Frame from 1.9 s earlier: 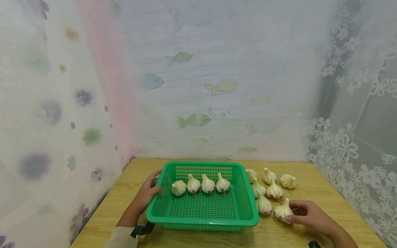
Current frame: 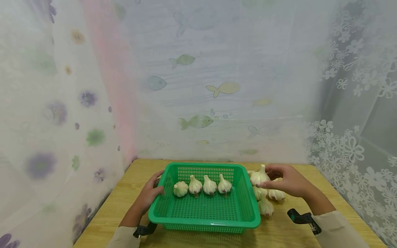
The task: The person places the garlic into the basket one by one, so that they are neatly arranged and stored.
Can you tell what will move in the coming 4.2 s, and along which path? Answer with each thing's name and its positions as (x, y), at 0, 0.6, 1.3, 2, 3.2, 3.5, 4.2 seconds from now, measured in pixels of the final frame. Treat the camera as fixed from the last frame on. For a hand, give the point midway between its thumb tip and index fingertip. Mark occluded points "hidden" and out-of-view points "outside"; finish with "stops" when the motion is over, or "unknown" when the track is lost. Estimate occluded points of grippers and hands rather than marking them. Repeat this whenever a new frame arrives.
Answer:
white garlic bulb: (260, 178) (245, 173) (224, 177) (205, 185) (182, 199) (180, 198) (178, 198)
right hand: (260, 177) (244, 172) (223, 175) (204, 183) (182, 200) (179, 198) (179, 196)

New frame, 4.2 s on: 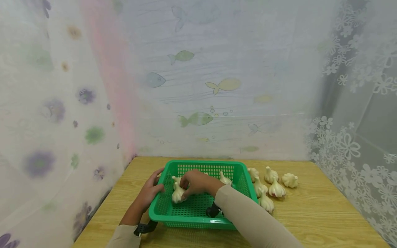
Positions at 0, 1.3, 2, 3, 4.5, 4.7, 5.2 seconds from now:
right hand: (179, 194) (178, 194) (179, 199) (178, 196) (195, 189) (202, 184) (218, 177)

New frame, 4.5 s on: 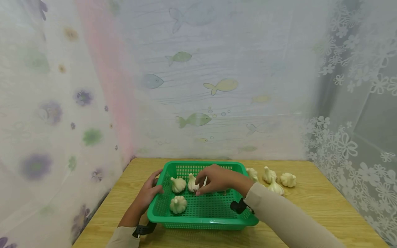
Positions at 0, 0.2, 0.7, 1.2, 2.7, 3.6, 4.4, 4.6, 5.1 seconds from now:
right hand: (194, 190) (201, 185) (217, 177) (238, 174) (264, 191) (261, 197) stops

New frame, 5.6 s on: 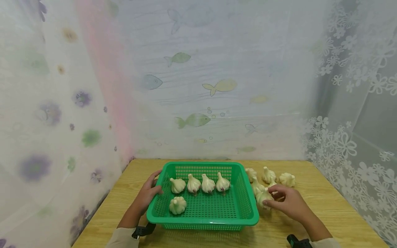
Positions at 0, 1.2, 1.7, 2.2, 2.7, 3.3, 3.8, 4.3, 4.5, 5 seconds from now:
white garlic bulb: (264, 200) (260, 179) (250, 172) (238, 170) (226, 172) (212, 176) (207, 181) (203, 187) (200, 189) (196, 192)
right hand: (263, 195) (259, 177) (249, 170) (237, 168) (224, 169) (210, 172) (204, 177) (200, 183) (198, 185) (193, 189)

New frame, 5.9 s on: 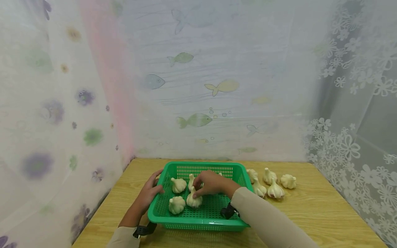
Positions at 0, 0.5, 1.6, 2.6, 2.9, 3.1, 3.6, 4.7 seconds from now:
right hand: (191, 194) (191, 193) (195, 184) (214, 176) (222, 175) (229, 174) (246, 174) (274, 177)

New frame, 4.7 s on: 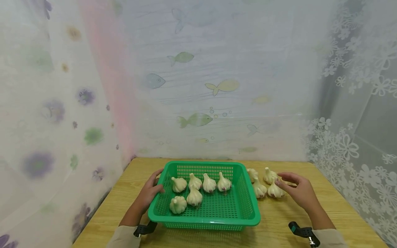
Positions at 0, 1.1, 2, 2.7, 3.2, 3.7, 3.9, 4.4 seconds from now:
white garlic bulb: (276, 191) (275, 190) (276, 190) (277, 188) (279, 185) (279, 179) (277, 175) (267, 169)
right hand: (275, 177) (274, 184) (273, 186) (276, 186) (279, 182) (278, 176) (276, 174) (266, 167)

